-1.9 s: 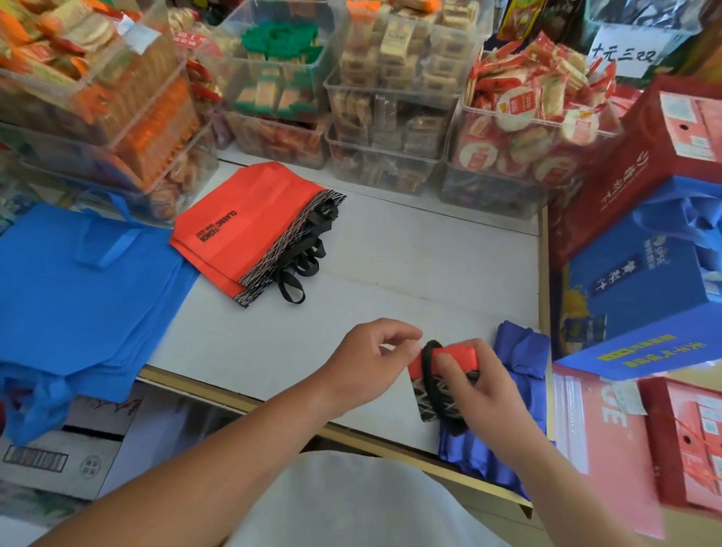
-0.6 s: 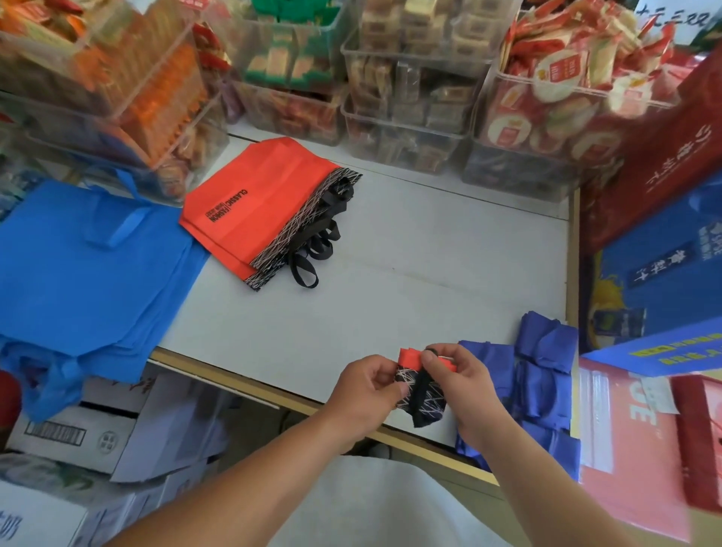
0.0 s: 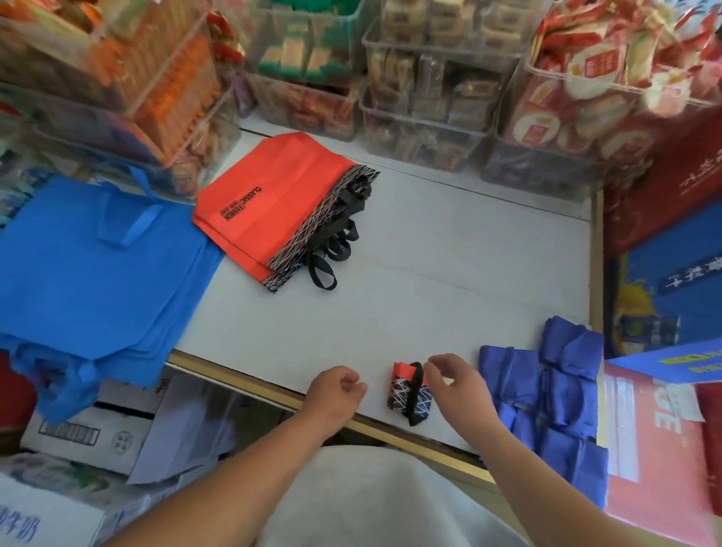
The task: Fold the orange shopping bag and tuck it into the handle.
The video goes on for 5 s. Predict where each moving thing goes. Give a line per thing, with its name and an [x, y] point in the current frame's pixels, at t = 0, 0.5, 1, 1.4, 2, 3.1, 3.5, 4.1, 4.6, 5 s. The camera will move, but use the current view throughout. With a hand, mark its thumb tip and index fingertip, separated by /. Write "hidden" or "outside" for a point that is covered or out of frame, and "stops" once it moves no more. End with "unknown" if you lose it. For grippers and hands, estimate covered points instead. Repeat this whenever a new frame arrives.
orange shopping bag with black handles: [284, 205] [253, 180] [246, 177] [236, 173] [288, 262] [278, 276] [260, 292] [275, 319] [271, 307] [267, 303]
left hand: [361, 380]/[355, 376] [262, 263]/[259, 259] [274, 257]/[267, 261] [294, 221]/[290, 238] [288, 304]/[292, 302] [233, 302]/[241, 297] [229, 271]/[220, 281] [238, 336]/[258, 314] [232, 324]/[245, 321] [228, 306]/[209, 312]
right hand: [425, 362]/[421, 361] [292, 268]/[288, 278] [297, 255]/[292, 265] [295, 251]/[293, 218] [385, 239]/[400, 224] [260, 356]/[298, 311] [326, 343]/[317, 339] [347, 332]/[362, 318] [270, 350]/[292, 328] [318, 324]/[332, 326]

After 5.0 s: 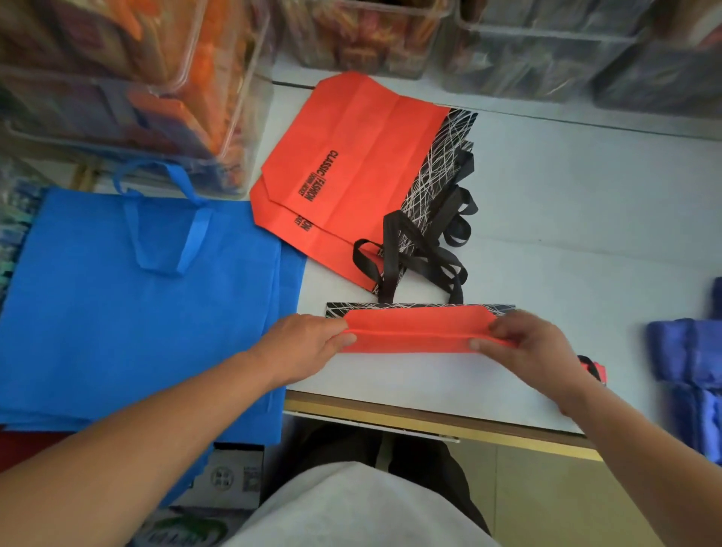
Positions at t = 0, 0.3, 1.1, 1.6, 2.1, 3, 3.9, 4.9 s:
orange shopping bag with black handles: [417, 328] [424, 330] [494, 302] [489, 314] [487, 346] [471, 342] [471, 346] [473, 339]
left hand: [352, 334]/[329, 345] [349, 318]/[348, 304] [449, 384]/[437, 338] [430, 371]/[443, 353] [467, 361]/[460, 347] [452, 387]/[460, 346] [457, 352]/[463, 312] [423, 370]/[425, 360]
right hand: [474, 339]/[490, 338] [483, 309]/[503, 308] [457, 345]/[460, 326] [468, 360]/[448, 342] [497, 354]/[481, 352] [488, 304]/[487, 297] [481, 330]/[482, 319] [458, 335]/[473, 307]

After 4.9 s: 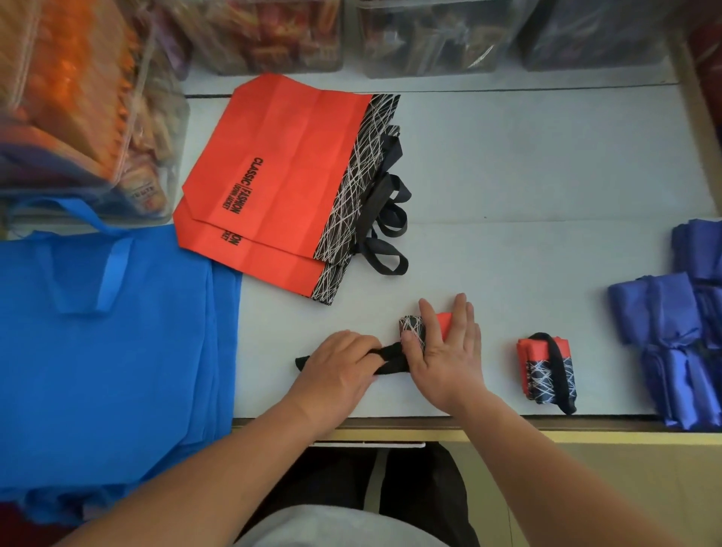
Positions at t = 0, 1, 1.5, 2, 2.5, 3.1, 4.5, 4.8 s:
orange shopping bag with black handles: [425, 333] [411, 331] [405, 333] [428, 316] stops
left hand: [376, 374]/[378, 364] [325, 306]/[323, 332] [325, 318]/[310, 320] [346, 385]/[355, 342] [366, 366]/[354, 358] [358, 307]/[353, 319] [365, 305]/[356, 319] [366, 309]/[362, 326]
right hand: [408, 331]/[423, 298] [408, 335]/[414, 313] [373, 334]/[411, 296] [391, 328]/[424, 280] [400, 320]/[426, 284] [389, 323]/[422, 282] [391, 320]/[419, 282] [375, 336]/[421, 280]

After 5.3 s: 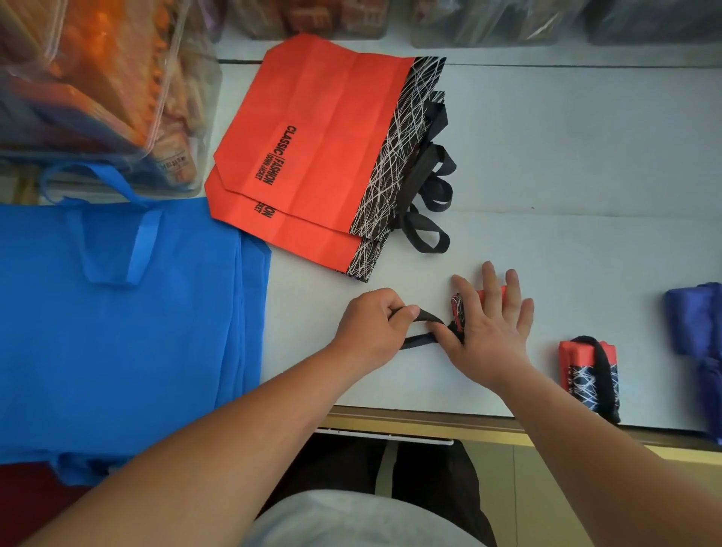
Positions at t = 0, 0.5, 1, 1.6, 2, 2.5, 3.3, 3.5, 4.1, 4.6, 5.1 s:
orange shopping bag with black handles: [466, 308] [466, 307] [480, 315] [617, 380] outside outside outside outside outside outside outside
left hand: [415, 306]/[401, 323] [420, 292]/[416, 299] [419, 308]/[414, 324] [542, 312]/[526, 333] outside [693, 401]/[665, 347] outside outside outside outside outside
right hand: [434, 320]/[458, 279] [459, 312]/[455, 279] [457, 312]/[492, 297] [642, 442]/[682, 406] outside outside outside outside outside outside outside

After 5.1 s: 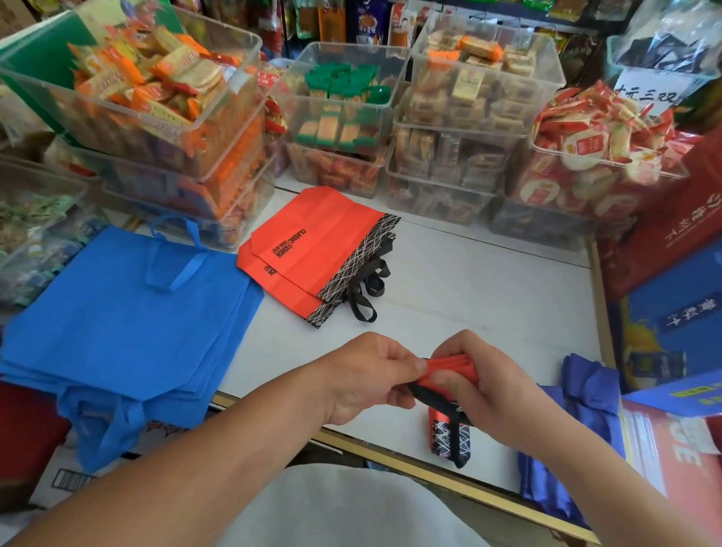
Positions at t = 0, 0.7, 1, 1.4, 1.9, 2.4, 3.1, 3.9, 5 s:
orange shopping bag with black handles: [440, 379] [436, 368] [450, 363] [456, 373] [456, 375] [464, 390] stops
orange shopping bag with black handles: [322, 242] [322, 242] [322, 242] [322, 242] [322, 242] [322, 242] [321, 240] [294, 261] [334, 320]
left hand: [424, 364]/[423, 374] [418, 335]/[421, 344] [437, 341]/[441, 322] [442, 351]/[441, 337] [401, 384]/[395, 377] [368, 389]/[365, 381] [323, 305]/[329, 280] [356, 268]/[345, 279] [273, 381]/[283, 354]
right hand: [432, 372]/[439, 365] [433, 365]/[432, 353] [460, 338]/[454, 337] [467, 351]/[459, 350] [446, 374]/[458, 350] [423, 393]/[438, 374] [335, 299]/[339, 296] [363, 259]/[351, 271] [316, 375]/[327, 352]

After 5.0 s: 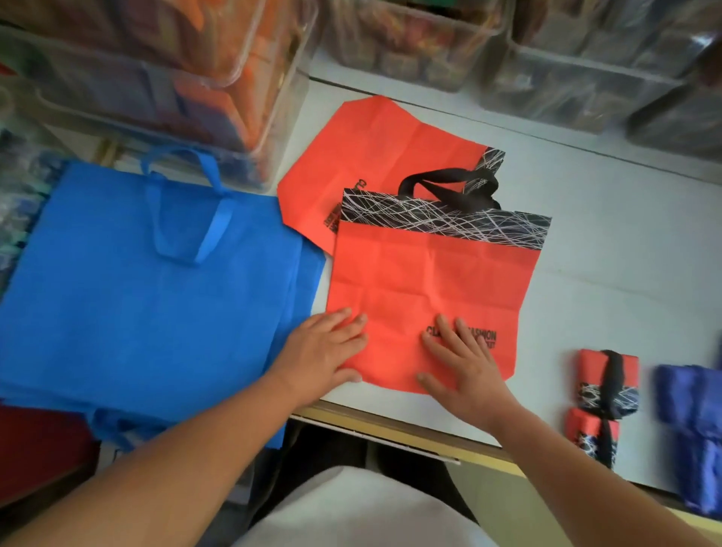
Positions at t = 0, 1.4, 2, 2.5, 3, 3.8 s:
orange shopping bag with black handles: [431, 293] [428, 364] [433, 358] [444, 355] [483, 319] [490, 371]
left hand: [360, 379]/[364, 339] [367, 408]/[381, 350] [371, 335]/[358, 347] [355, 364]/[379, 345] [415, 402]/[421, 354] [463, 393]/[467, 346]
right hand: [421, 376]/[423, 335] [440, 392]/[441, 377] [498, 380]/[499, 386] [493, 342]/[521, 353] [461, 347]/[465, 332] [482, 389]/[461, 380]

